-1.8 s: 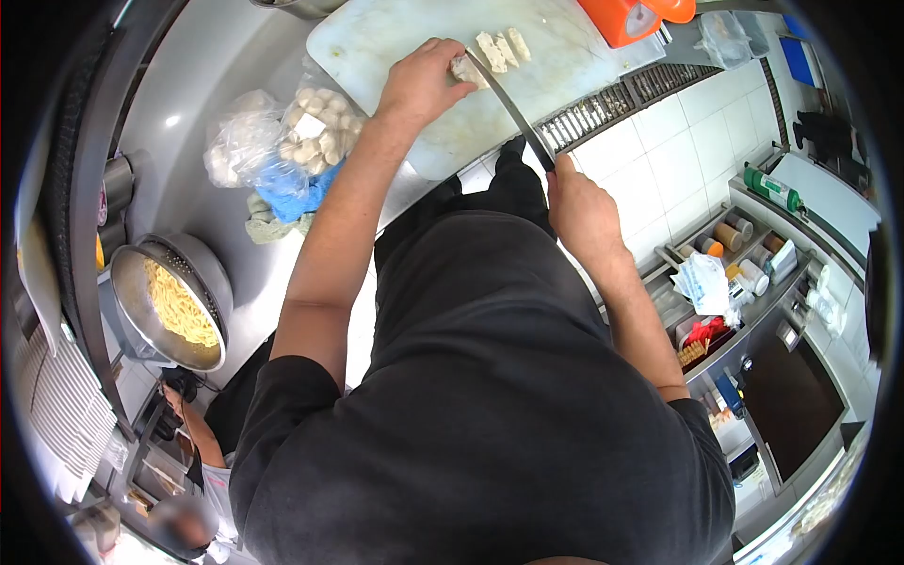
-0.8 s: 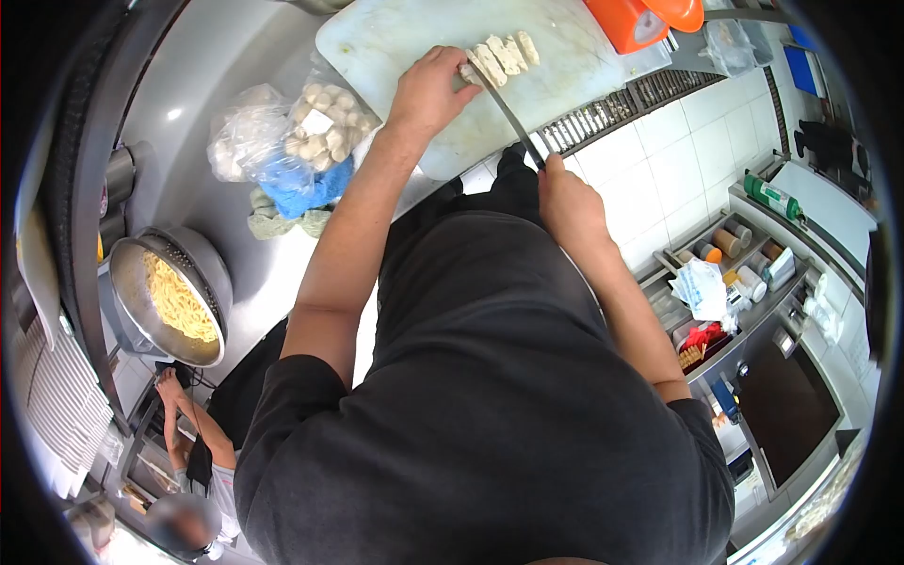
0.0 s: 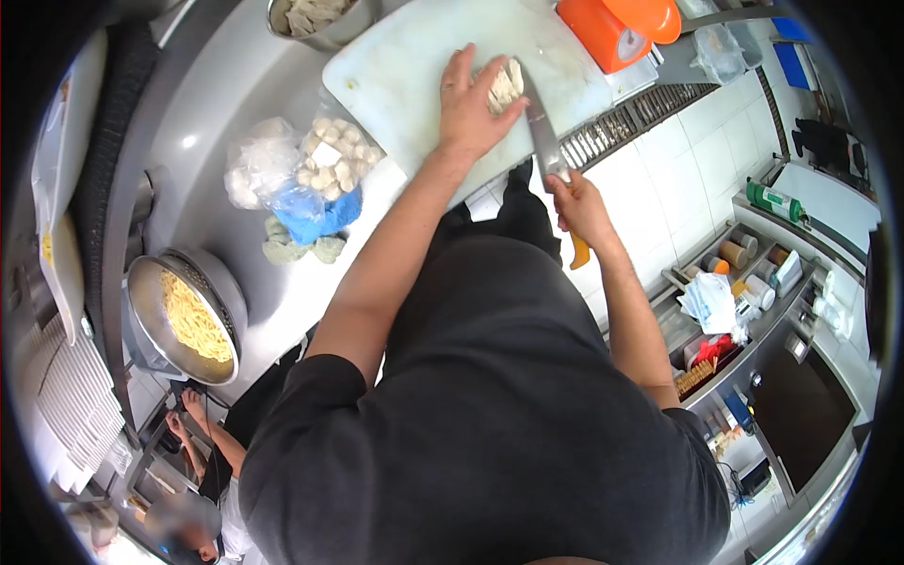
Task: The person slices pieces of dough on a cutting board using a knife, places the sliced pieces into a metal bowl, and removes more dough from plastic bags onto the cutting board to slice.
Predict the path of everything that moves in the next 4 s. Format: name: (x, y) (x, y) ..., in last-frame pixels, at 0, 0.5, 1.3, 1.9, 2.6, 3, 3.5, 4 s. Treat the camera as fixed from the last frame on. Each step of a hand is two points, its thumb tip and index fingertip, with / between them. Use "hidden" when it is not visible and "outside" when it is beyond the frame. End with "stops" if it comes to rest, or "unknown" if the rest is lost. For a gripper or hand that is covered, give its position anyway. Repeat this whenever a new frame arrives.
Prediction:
knife with yellow handle: (545, 144) (510, 152) (497, 143) (487, 84) (521, 111) (521, 106) (524, 78) (502, 68)
sliced piece of dough: (504, 88) (502, 93) (479, 79) (309, 26) hidden hidden hidden hidden
clear outer plastic bag: (263, 164) (263, 164) (263, 164) (263, 164) (263, 164) (263, 164) (272, 149) (275, 138)
left hand: (521, 99)/(504, 60) (517, 94)/(513, 76) (493, 81)/(486, 62) (323, 18)/(307, 14) (267, 198)/(250, 207) (358, 212)/(357, 196) (270, 155)/(229, 150) (238, 156)/(231, 156)
right hand: (548, 179)/(553, 191) (515, 172)/(521, 182) (493, 162)/(503, 169) (491, 125)/(502, 130) (525, 150)/(540, 153) (523, 151)/(540, 151) (546, 118)/(556, 95) (492, 113)/(499, 88)

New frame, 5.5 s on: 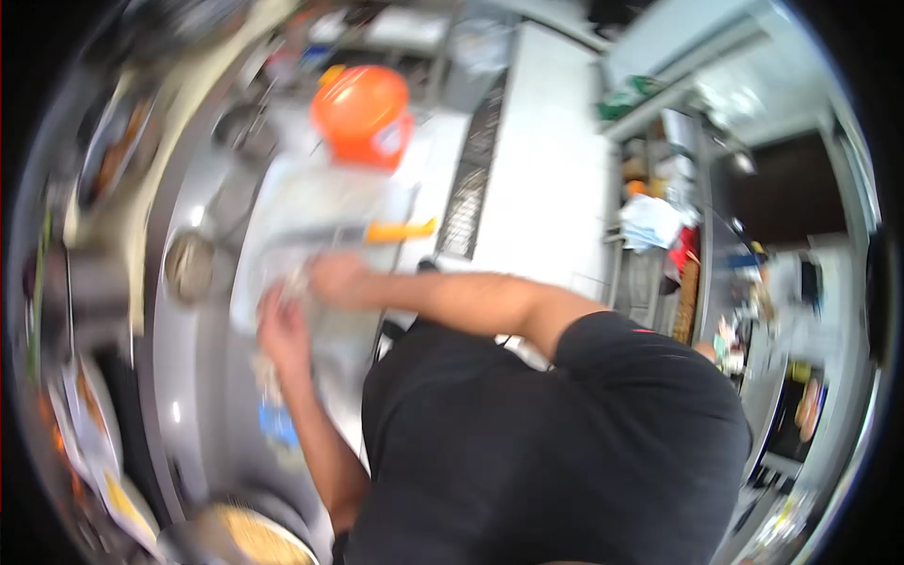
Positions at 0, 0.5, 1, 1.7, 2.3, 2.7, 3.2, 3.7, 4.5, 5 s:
knife with yellow handle: (350, 233) (350, 233) (350, 233) (350, 233) (350, 233) (350, 233) (350, 233) (350, 233) (360, 216) (369, 202)
clear outer plastic bag: (290, 275) (296, 306) (253, 327) (254, 406) (364, 240) (492, 82) (481, 30) hidden hidden hidden
clear plastic dough bag with white label: hidden hidden hidden (298, 290) (305, 285) (308, 282) (308, 282) (308, 282) (278, 309) (306, 297)
left hand: (293, 301)/(280, 281) (270, 254)/(279, 267) (248, 312)/(251, 304) (217, 417)/(212, 429) (338, 223)/(322, 211) (301, 211)/(279, 224) (373, 298)/(349, 330) (372, 268)/(338, 287) (244, 323)/(242, 322) (267, 303)/(270, 299)
right hand: (319, 285)/(321, 277) (308, 273)/(309, 269) (258, 319)/(260, 312) (273, 273)/(269, 282) (375, 240)/(334, 221) (495, 87)/(491, 89) (479, 33)/(488, 42) (469, 137)/(463, 137) (355, 255)/(347, 246) (418, 216)/(398, 202)

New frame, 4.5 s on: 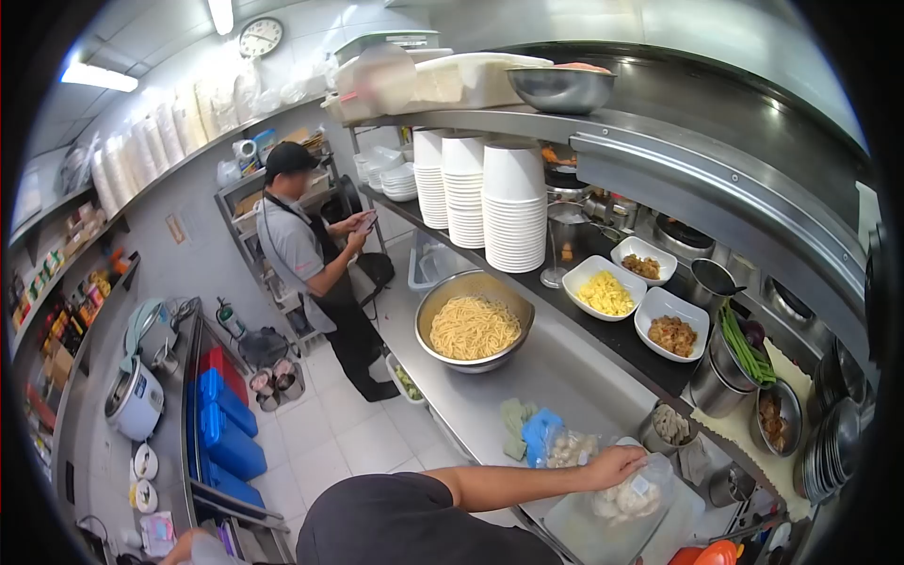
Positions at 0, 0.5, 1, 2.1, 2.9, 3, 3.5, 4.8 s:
knife with yellow handle: (640, 562) outside outside (667, 536) stops
clear plastic dough bag with white label: (631, 492) (617, 507) (626, 511) (616, 504) (598, 496) (597, 497) (609, 481) (613, 483)
left hand: (640, 467)/(640, 463) (636, 483)/(634, 484) (649, 493)/(644, 492) (635, 477)/(628, 483) (621, 489)/(610, 484) (623, 476)/(615, 473) (650, 451)/(630, 458) (645, 492)/(635, 482)
right hand: (616, 549)/(623, 544) outside outside (643, 542)/(656, 541) (603, 505)/(605, 505) (598, 514)/(598, 513) (621, 520)/(623, 523) (621, 510)/(645, 514)

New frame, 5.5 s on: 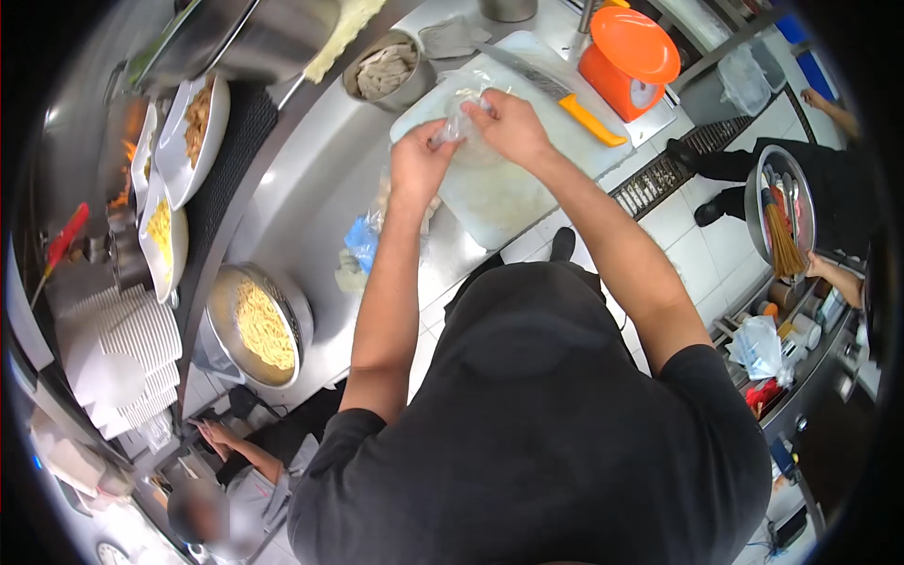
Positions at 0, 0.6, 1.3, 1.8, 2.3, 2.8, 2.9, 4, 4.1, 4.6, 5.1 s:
knife with yellow handle: (551, 88) (551, 88) (553, 88) (598, 152) (609, 199) (602, 209) (601, 207) (566, 192) (565, 191) (555, 194) (556, 198)
clear plastic dough bag with white label: (463, 124) (426, 136) (333, 201) (346, 205) stops
large round piece of dough: hidden hidden (513, 138) (515, 139) (562, 152) (559, 152) (558, 152) (557, 151) (557, 151) (562, 159) (563, 151)
left hand: (460, 142)/(447, 125) (438, 155)/(423, 122) (348, 202)/(317, 194) (528, 152)/(506, 121) (554, 168)/(572, 137) (560, 166)/(561, 145) (559, 166)/(561, 145) (552, 160)/(550, 151) (552, 161)/(549, 150) (560, 173)/(558, 161) (566, 167)/(572, 137)
right hand: (464, 113)/(479, 106) (443, 140)/(439, 125) (580, 128)/(578, 98) (610, 186)/(612, 187) (616, 225)/(619, 242) (612, 234)/(619, 249) (611, 232)/(618, 245) (572, 219)/(582, 228) (569, 216)/(580, 227) (554, 208)/(565, 215) (563, 222)/(575, 228)

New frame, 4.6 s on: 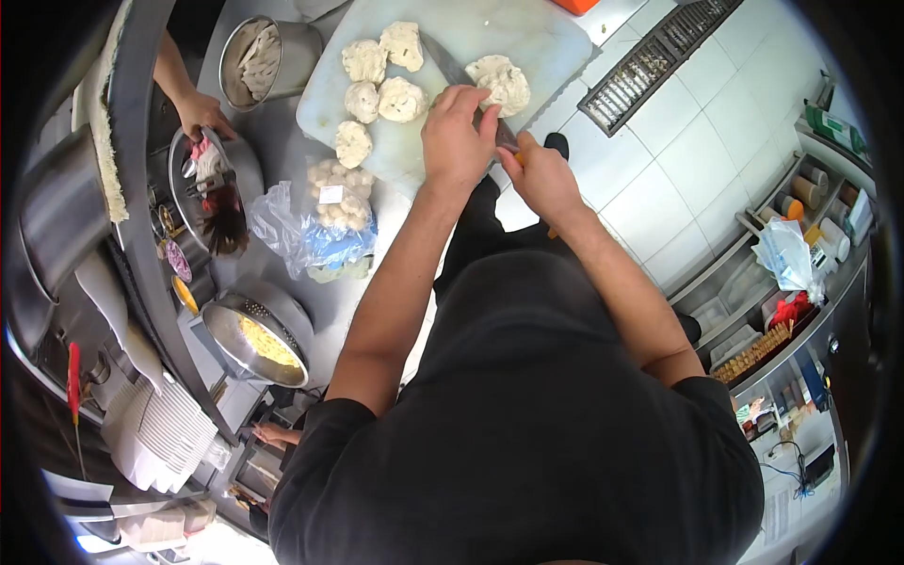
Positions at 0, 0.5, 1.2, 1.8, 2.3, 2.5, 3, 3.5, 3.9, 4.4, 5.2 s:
knife with yellow handle: (500, 131) (501, 137) (556, 110) (559, 135) (547, 123) (541, 118) (532, 112) (511, 100) (522, 131) (509, 115) (524, 140)
left hand: (495, 109)/(487, 94) (502, 97)/(498, 57) (502, 101)/(478, 65) (498, 99)/(486, 64) (498, 99)/(479, 67) (499, 99)/(480, 67) (495, 103)/(471, 71) (491, 102)/(472, 69) (484, 103)/(464, 76) (483, 102)/(465, 75) (479, 104)/(461, 83)
right hand: (500, 152)/(520, 154) (516, 166)/(536, 168) (581, 165)/(594, 160) (591, 197)/(606, 186) (588, 191)/(604, 182) (578, 183)/(595, 176) (582, 180)/(598, 171) (550, 158)/(566, 149) (572, 202)/(586, 194) (553, 177)/(567, 168) (576, 209)/(591, 202)

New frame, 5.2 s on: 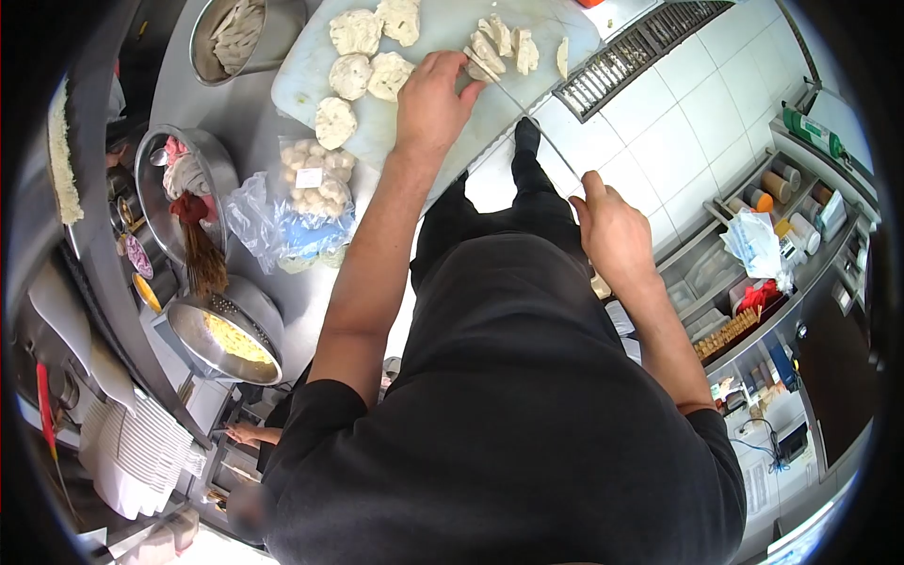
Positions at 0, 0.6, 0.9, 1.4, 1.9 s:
knife with yellow handle: (537, 129) (527, 106) (606, 122) (535, 118) (373, 63)
large round piece of dough: (497, 52) (496, 48) (507, 47) (519, 46) (218, 17)
left hand: (479, 86)/(463, 63) (474, 79)/(463, 53) (517, 77)/(486, 31) (531, 45)/(525, 29) outside
right hand: (577, 200)/(591, 194) (564, 171)/(580, 163) (605, 168)/(612, 174) (532, 147)/(536, 161) (415, 107)/(438, 99)

